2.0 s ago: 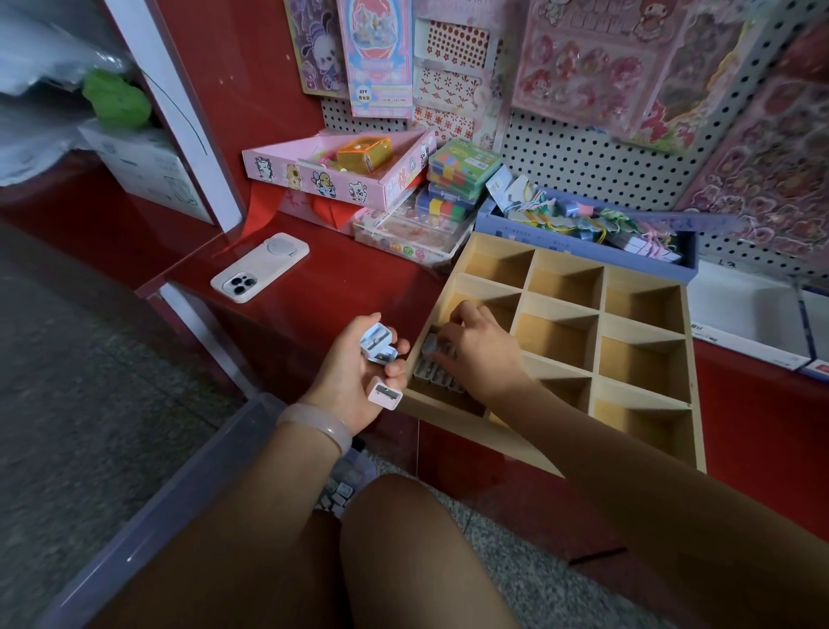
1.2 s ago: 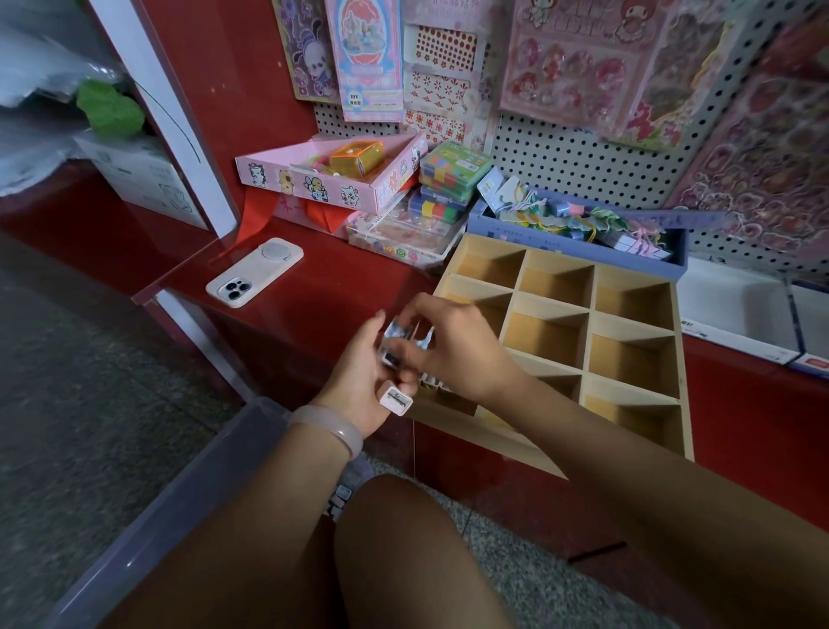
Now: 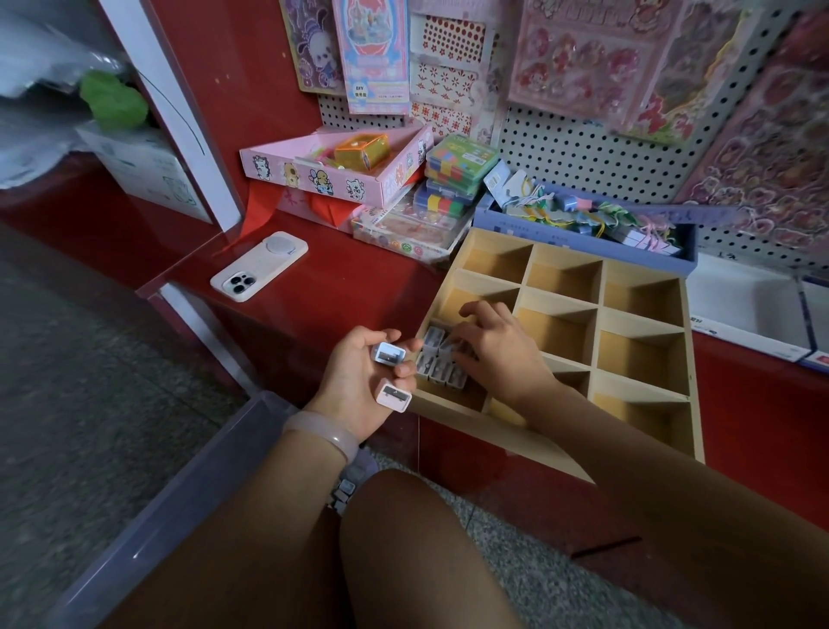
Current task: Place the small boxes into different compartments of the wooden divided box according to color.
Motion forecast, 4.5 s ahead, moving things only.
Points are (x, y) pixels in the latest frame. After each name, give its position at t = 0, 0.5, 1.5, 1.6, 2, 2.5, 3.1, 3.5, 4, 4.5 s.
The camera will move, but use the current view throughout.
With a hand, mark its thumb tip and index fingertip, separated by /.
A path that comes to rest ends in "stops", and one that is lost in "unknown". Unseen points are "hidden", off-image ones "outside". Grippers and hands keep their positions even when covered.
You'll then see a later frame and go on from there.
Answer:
light blue box-shaped sharpener: (390, 354) (390, 357) (412, 356) (411, 358) (426, 362) (469, 347) (468, 349) hidden hidden hidden
pale pink box-shaped sharpener: (394, 397) (397, 402) (412, 412) (411, 410) (416, 403) (386, 394) (389, 393) (393, 371) (399, 363) (424, 348)
left hand: (392, 337)/(399, 339) (397, 341)/(400, 343) (397, 316)/(433, 346) (398, 321)/(430, 344) (417, 332)/(426, 313) (380, 323)/(393, 325) (378, 322)/(395, 323) (362, 317)/(388, 319) (383, 309)/(388, 302) (416, 332)/(426, 334)
right hand: (452, 348)/(451, 325) (453, 353)/(469, 333) (409, 361)/(405, 347) (411, 360)/(415, 349) (424, 367)/(436, 351) (469, 360)/(478, 344) (465, 345)/(479, 335) (431, 347)/(436, 348) (399, 371)/(398, 365) (423, 357)/(432, 346)

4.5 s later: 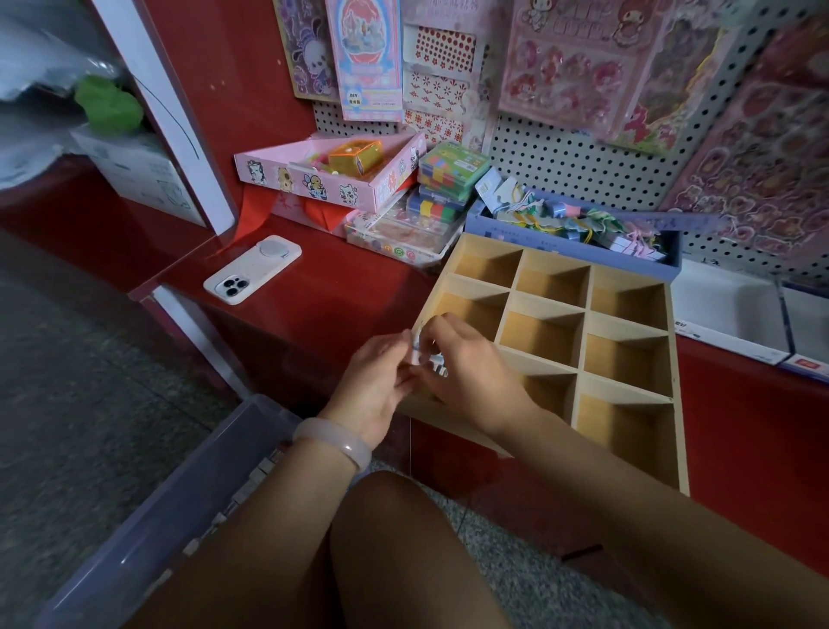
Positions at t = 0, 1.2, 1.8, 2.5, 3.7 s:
pale pink box-shaped sharpener: (414, 350) (427, 370) (414, 358) stops
left hand: (407, 334)/(417, 337) (331, 326)/(352, 321) (344, 360)/(357, 346) (250, 378)/(262, 361) (258, 617)/(241, 613)
right hand: (413, 359)/(423, 348) (424, 388)/(438, 359) (411, 374)/(431, 346) (298, 376)/(299, 354) (277, 543)/(276, 537)

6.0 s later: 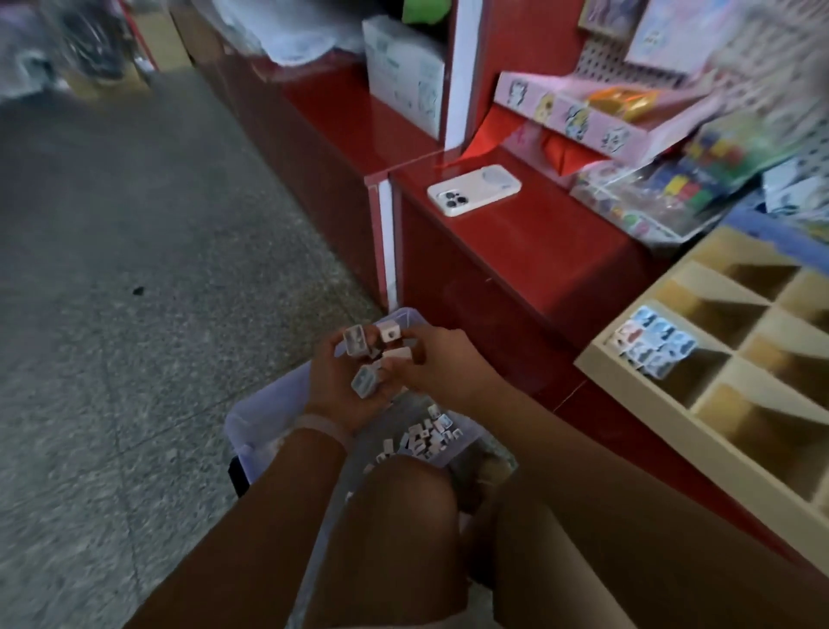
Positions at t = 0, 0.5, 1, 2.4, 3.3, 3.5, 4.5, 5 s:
pinkish white box-shaped sharpener: (390, 332) (430, 303) (605, 306) (655, 345) (653, 345) hidden hidden hidden
white box-shaped sharpener: (356, 341) (389, 312) (532, 326) (626, 306) (639, 321) (650, 322) (657, 350) (666, 355)
white box-shaped sharpener: hidden hidden hidden (608, 324) (613, 339) (624, 348) (588, 321) (563, 328)
white box-shaped sharpener: (398, 355) (443, 338) (563, 374) (628, 354) (630, 371) (643, 378) (603, 353) (579, 359)
light blue box-shaped sharpener: (365, 380) (397, 361) (517, 381) (588, 361) (590, 373) (604, 378) (569, 349) (544, 358)
left hand: (418, 371)/(411, 358) (402, 297)/(427, 315) (549, 315)/(566, 334) (627, 278)/(645, 318) (648, 292)/(655, 321) (657, 287)/(681, 323) (616, 304)/(637, 315) (590, 329)/(607, 321)
right hand: (382, 354)/(382, 339) (420, 332)/(428, 306) (603, 304)/(609, 328) (645, 347)/(674, 358) (657, 341)/(669, 348) (649, 327)/(646, 295) (681, 348)/(671, 338) (636, 343)/(601, 325)

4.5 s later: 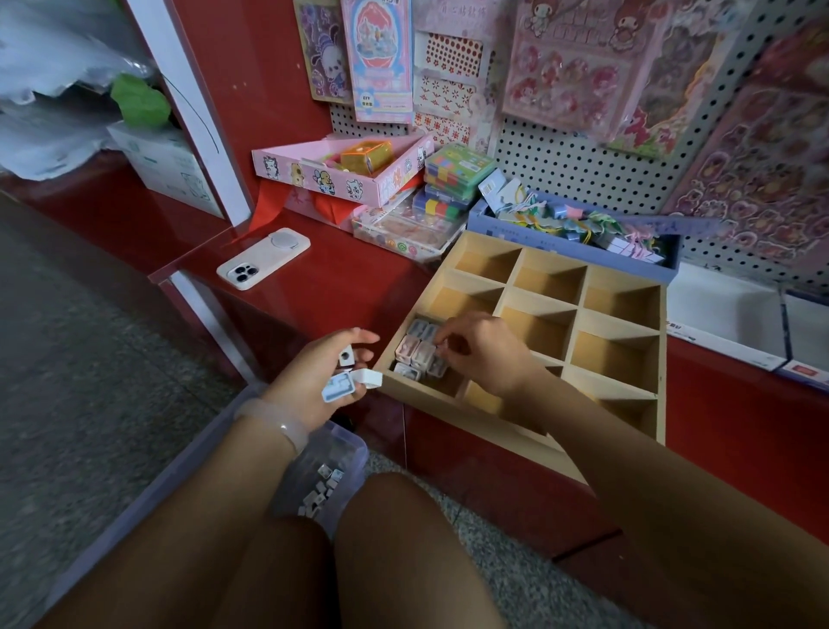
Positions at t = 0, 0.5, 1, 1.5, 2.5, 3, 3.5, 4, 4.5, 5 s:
white box-shaped sharpener: (346, 357) (331, 370) (341, 373) (336, 374) (368, 351) (391, 347) (395, 343) (422, 325) stops
white box-shaped sharpener: (368, 379) (354, 391) (364, 395) (359, 395) (396, 381) (416, 398) (407, 391) (375, 375) (374, 361) (393, 343)
light blue box-shaped sharpener: (338, 386) (322, 403) (333, 407) (328, 407) (361, 395) (376, 407) (376, 404) (346, 390) (343, 379) (365, 374)
white box-shaped sharpener: hidden hidden hidden hidden hidden (388, 384) (382, 380) (351, 368) (362, 360) (373, 352)
left hand: (367, 333)/(381, 338) (354, 362)/(366, 349) (369, 359)/(378, 344) (358, 354)/(370, 352) (385, 333)/(398, 327) (389, 336)/(413, 328) (387, 337)/(408, 324) (355, 322)/(368, 313) (353, 321)/(367, 310) (377, 321)/(384, 314)
right hand: (437, 348)/(432, 341) (405, 356)/(379, 349) (438, 369)/(444, 334) (429, 365)/(436, 318) (419, 339)/(419, 329) (388, 357)/(379, 347) (394, 359)/(399, 337) (422, 329)/(435, 307) (418, 322)/(426, 301) (387, 340)/(401, 335)

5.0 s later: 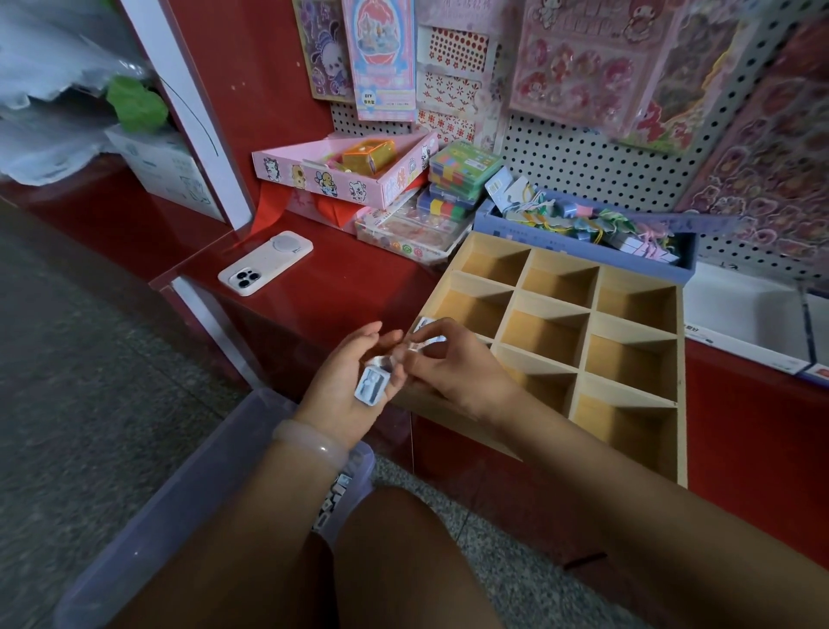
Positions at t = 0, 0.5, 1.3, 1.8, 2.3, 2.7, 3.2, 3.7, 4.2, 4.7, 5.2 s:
white box-shaped sharpener: (400, 353) (431, 334) (444, 333) (440, 334) (440, 335) (440, 335) (441, 335) (441, 335) (441, 335) hidden hidden
light blue box-shaped sharpener: (372, 385) (367, 381) (372, 369) (372, 373) (407, 358) (438, 362) (470, 340) (457, 340) stops
white box-shaped sharpener: (380, 362) hidden hidden (357, 379) (381, 375) (406, 381) (386, 360) (381, 363) (379, 370) (401, 369) (414, 361)
left hand: (383, 330)/(390, 322) (385, 337)/(399, 341) (379, 333)/(390, 334) (372, 336)/(389, 336) (399, 343)/(415, 335) (442, 341)/(444, 347) (402, 331)/(408, 330) (396, 334)/(402, 333) (395, 338)/(407, 333) (372, 326)/(408, 324) (342, 324)/(378, 319)
right hand: (395, 350)/(408, 345) (420, 350)/(430, 323) (440, 340)/(458, 319) (438, 337)/(456, 311) (390, 367)/(386, 354) (420, 367)/(422, 334) (464, 342)/(478, 322) (445, 346)/(459, 319) (449, 344)/(459, 316) (390, 376)/(384, 353) (411, 373)/(404, 345)

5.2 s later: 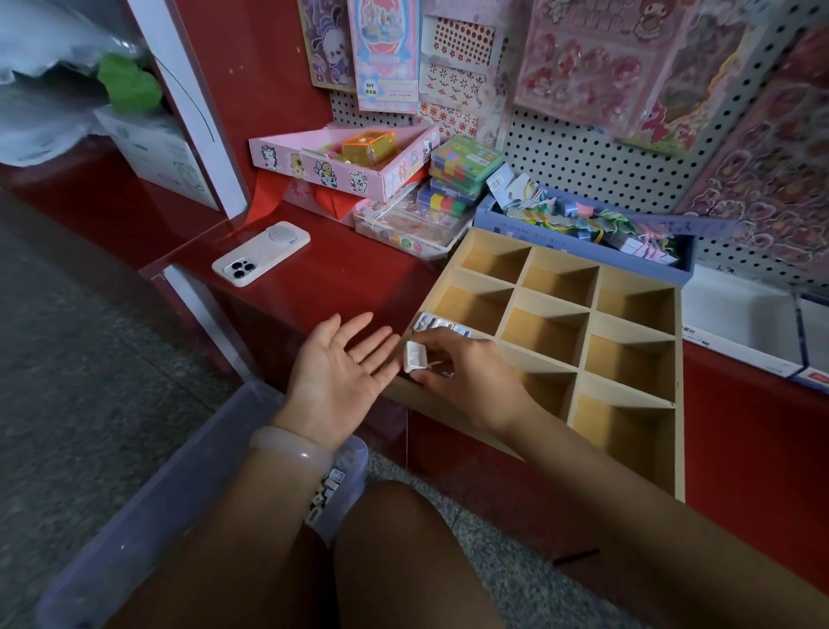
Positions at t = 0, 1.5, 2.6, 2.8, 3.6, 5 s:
handful of pale box-shaped sharpeners: hidden hidden (293, 533) (293, 539) (294, 567) (246, 475)
left hand: (343, 318)/(379, 314) (170, 425)/(180, 408) (292, 533)/(287, 528) (305, 543)/(310, 546) (310, 541)/(311, 540) (253, 429)/(272, 435)
right hand: (413, 369)/(406, 341) (242, 431)/(245, 405) (295, 499)/(297, 494) (299, 499)/(301, 497) (290, 483)/(293, 483) (251, 437)/(259, 427)

